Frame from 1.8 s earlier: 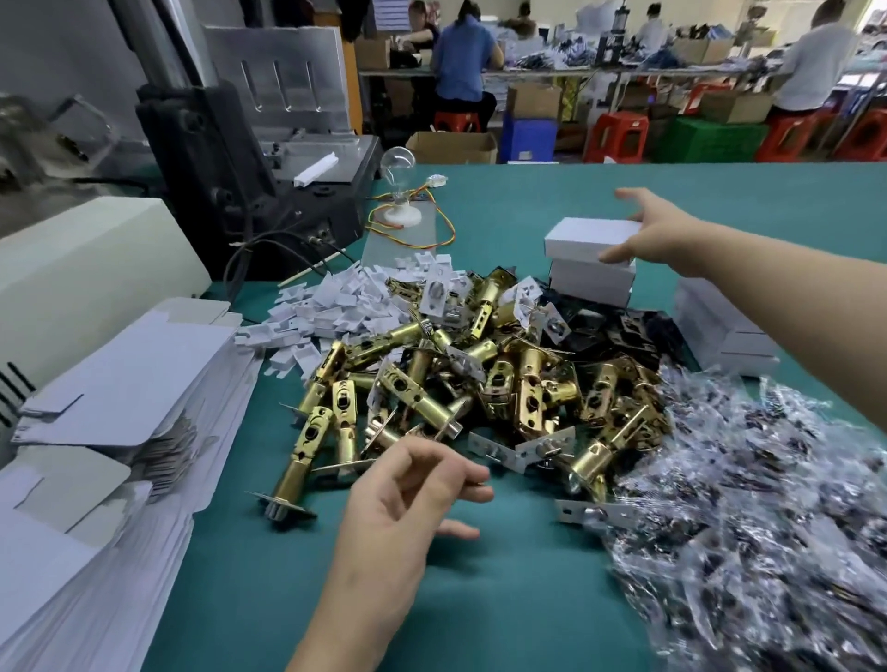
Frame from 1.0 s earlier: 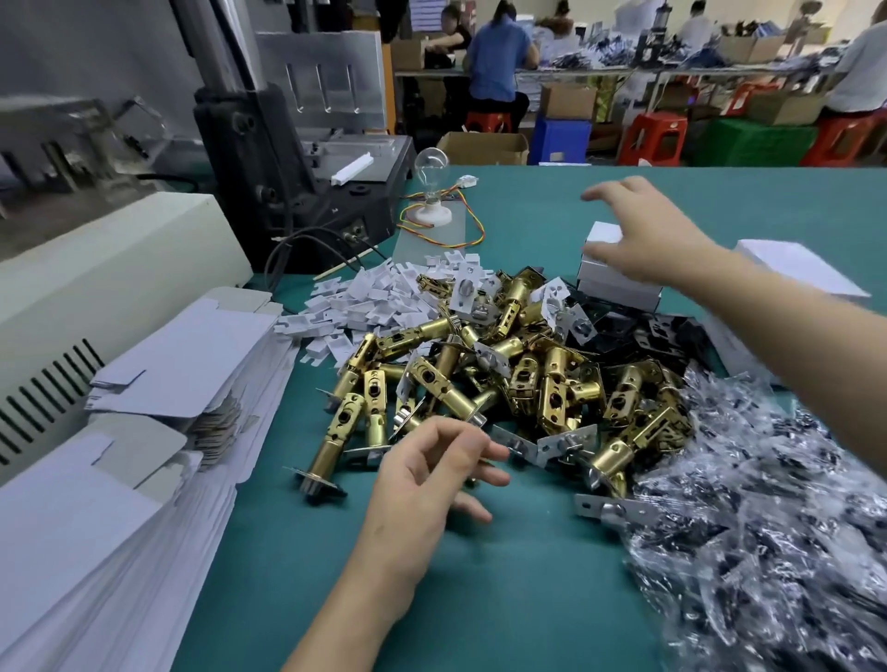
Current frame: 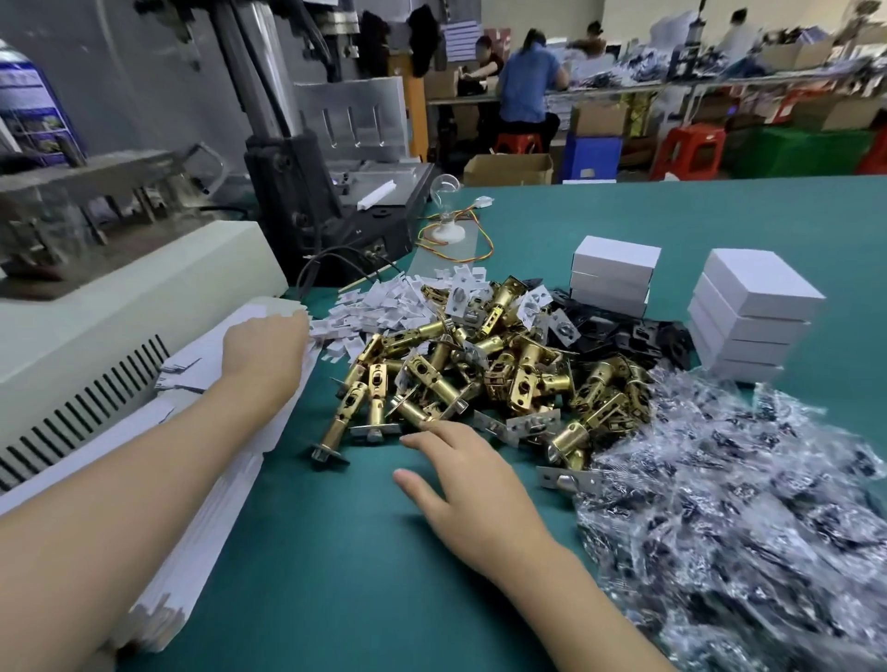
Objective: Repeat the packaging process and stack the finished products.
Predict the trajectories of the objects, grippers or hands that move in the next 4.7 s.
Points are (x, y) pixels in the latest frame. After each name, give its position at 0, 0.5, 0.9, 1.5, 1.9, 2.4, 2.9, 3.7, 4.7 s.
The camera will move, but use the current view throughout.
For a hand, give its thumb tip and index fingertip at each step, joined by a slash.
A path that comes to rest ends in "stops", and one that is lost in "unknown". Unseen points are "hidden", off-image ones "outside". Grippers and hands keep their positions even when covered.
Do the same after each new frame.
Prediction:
white folding carton: (215, 353) (358, 271) (433, 378) (382, 386) (424, 407) (434, 423) (431, 435) (416, 441) (431, 404)
left hand: (268, 344)/(288, 324) (334, 262)/(340, 226) (409, 364)/(437, 352) (407, 405)/(420, 356) (407, 376)/(408, 351) (435, 403)/(464, 373) (449, 436)/(485, 392) (422, 400)/(483, 404) (437, 392)/(428, 362)
right hand: (396, 463)/(400, 427) (409, 425)/(418, 378) (485, 383)/(494, 352) (424, 415)/(431, 363) (468, 397)/(485, 349) (440, 407)/(475, 360) (471, 384)/(471, 390) (475, 375)/(480, 334) (461, 387)/(472, 380)

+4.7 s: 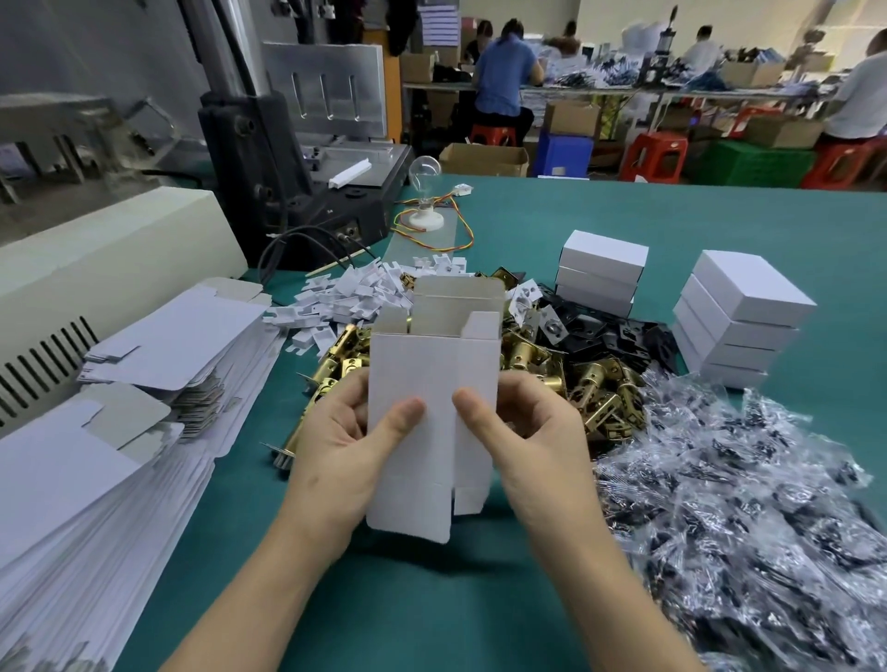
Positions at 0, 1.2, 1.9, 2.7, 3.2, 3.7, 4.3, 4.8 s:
white folding carton: (432, 416) (435, 439) (451, 469) (456, 473) (457, 496) (452, 504) (453, 513) (451, 513)
left hand: (427, 396)/(415, 360) (402, 391)/(395, 334) (402, 390)/(408, 393) (401, 394)/(391, 336) (414, 391)/(423, 399) (404, 397)/(429, 384) (414, 405)/(414, 424) (419, 407)/(415, 424)
right hand: (456, 391)/(465, 382) (466, 395)/(468, 353) (459, 394)/(456, 378) (459, 396)/(484, 360) (440, 412)/(448, 387) (445, 406)/(441, 384) (435, 417)/(433, 395) (433, 418)/(450, 420)

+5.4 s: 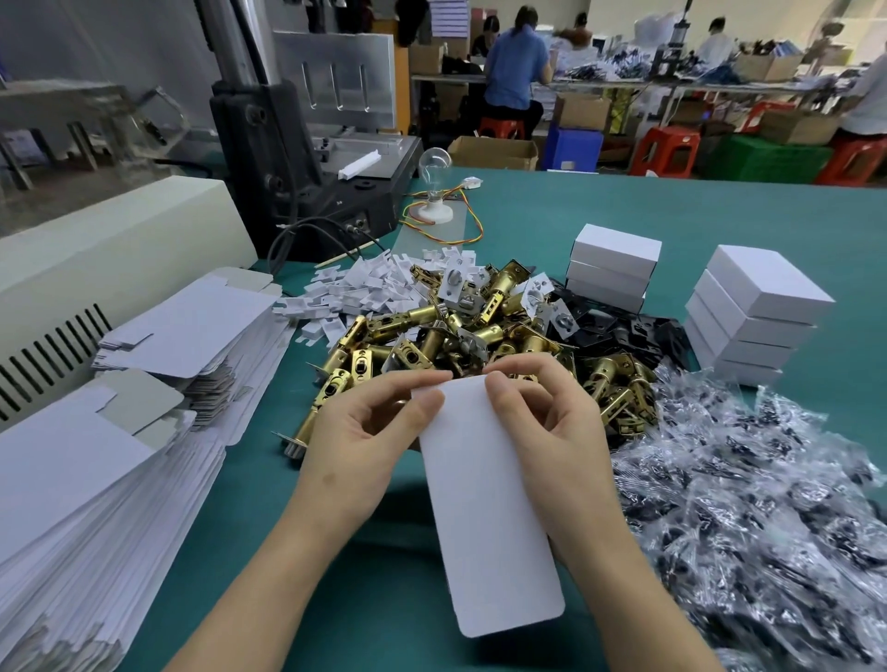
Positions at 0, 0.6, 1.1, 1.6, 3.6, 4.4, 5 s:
white folding carton: (484, 485) (483, 497) (402, 428) (451, 438) (472, 451) (469, 445) (469, 457)
brass door latch: (322, 405) (322, 405) (322, 405) (322, 405) (235, 306) (462, 396) hidden
left hand: (434, 390)/(449, 372) (429, 389)/(455, 388) (398, 404)/(405, 422) (451, 429)/(444, 399) (481, 488)/(458, 459) (486, 491)/(472, 442) (484, 492)/(466, 467)
right hand: (492, 377)/(486, 376) (491, 378)/(488, 393) (421, 442)/(441, 386) (518, 366)/(485, 370) (263, 293)/(315, 265) (447, 340)/(496, 345) (438, 391)/(461, 393)

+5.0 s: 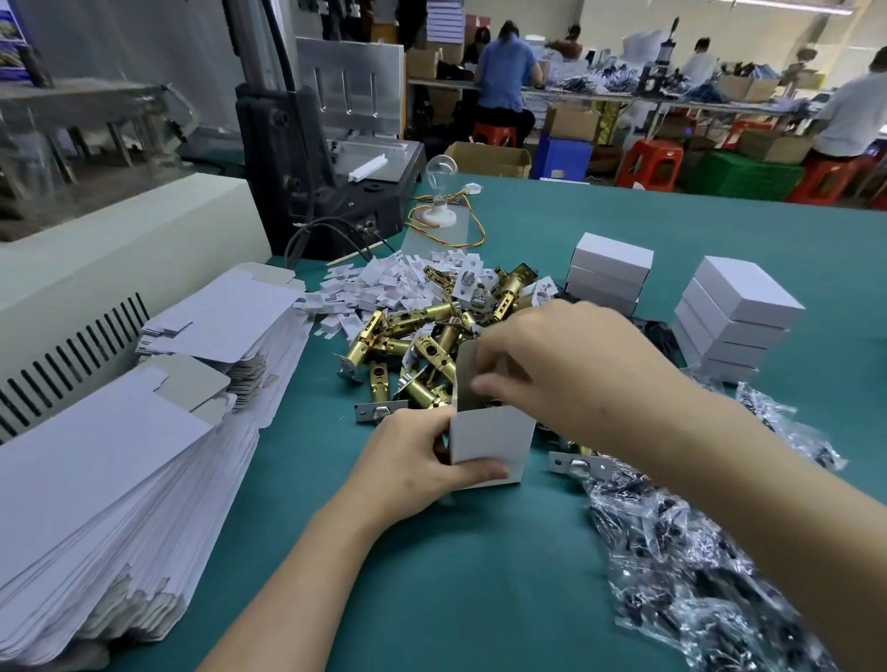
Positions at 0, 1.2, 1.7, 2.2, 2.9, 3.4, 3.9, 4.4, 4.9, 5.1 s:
white folding carton: (491, 436) (513, 440) (491, 419) (489, 433) (500, 434) (499, 430) (500, 430) (500, 430) (501, 423) (499, 423)
small white plastic insert: hidden (402, 274) (504, 325) hidden hidden hidden hidden hidden hidden hidden
black strike plate: hidden hidden hidden hidden hidden hidden (595, 321) (609, 287) (537, 304) (521, 351)
left hand: (505, 467)/(488, 446) (510, 474)/(502, 435) (504, 450)/(489, 421) (504, 462)/(500, 426) (515, 473)/(511, 431) (515, 473)/(514, 423) (515, 471)/(513, 422) (515, 470)/(513, 424) (513, 460)/(506, 410) (514, 458)/(501, 410)
right hand: (471, 375)/(491, 378) (407, 250)/(405, 253) (530, 318)/(529, 313) (486, 374)/(460, 379) (606, 332)/(605, 325) (579, 346)/(586, 335) (590, 320)/(593, 317) (635, 275)/(612, 272) (564, 286)/(545, 270) (532, 327)/(505, 311)

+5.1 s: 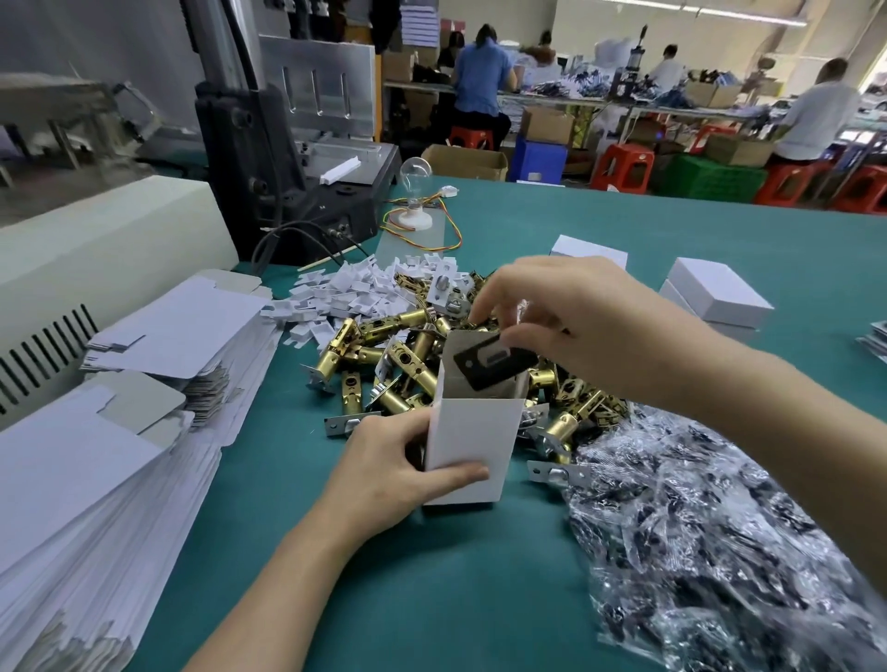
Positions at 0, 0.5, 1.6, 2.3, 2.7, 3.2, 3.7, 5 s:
white folding carton: (474, 434) (469, 442) (470, 435) (475, 438) (469, 452) (460, 423) (463, 432) (472, 441)
small clear bag of screws: hidden hidden (615, 478) (508, 371) hidden hidden hidden hidden
left hand: (490, 470)/(477, 419) (484, 471)/(473, 428) (488, 477)/(480, 415) (487, 480)/(482, 420) (489, 479)/(481, 423) (449, 408)/(420, 353) (423, 387)/(437, 385) (441, 408)/(452, 396)
right hand: (505, 334)/(477, 318) (442, 385)/(398, 341) (589, 455)/(593, 449) (531, 364)/(536, 362) (451, 372)/(439, 378) (501, 384)/(504, 365) (489, 388)/(488, 386) (507, 399)/(492, 387)

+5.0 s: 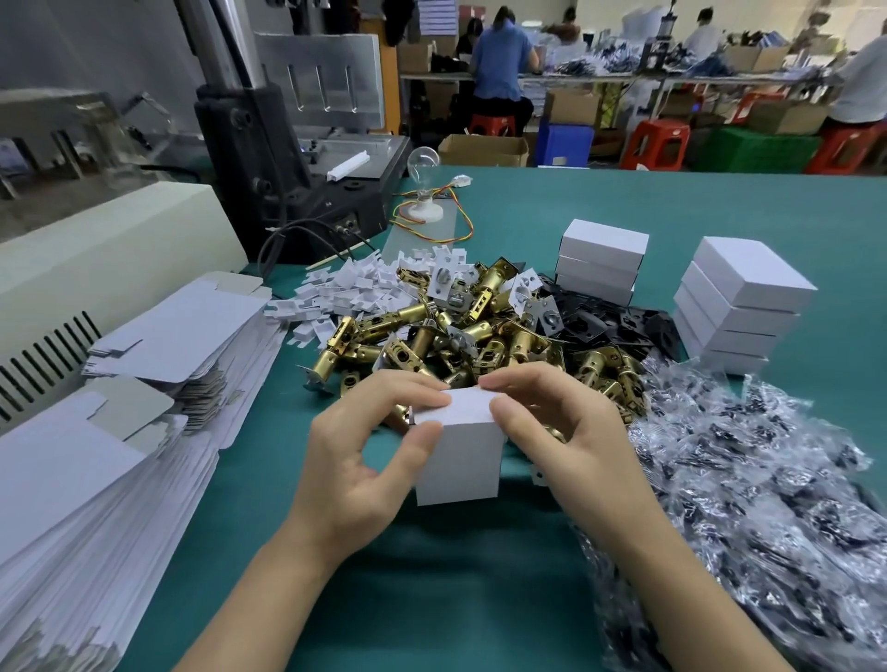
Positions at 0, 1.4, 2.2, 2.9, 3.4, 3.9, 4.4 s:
white folding carton: (459, 446) (459, 447) (459, 450) (459, 447) (442, 415) (467, 289) (610, 204)
left hand: (425, 411)/(439, 397) (437, 403)/(443, 390) (440, 414)/(452, 395) (441, 425)/(450, 375) (405, 383)/(401, 358) (349, 346)/(381, 321) (430, 384)/(466, 396)
right hand: (496, 400)/(480, 387) (484, 406)/(475, 387) (489, 413)/(473, 399) (486, 419)/(474, 404) (412, 486)/(461, 372) (472, 339)/(495, 222) (618, 221)/(612, 171)

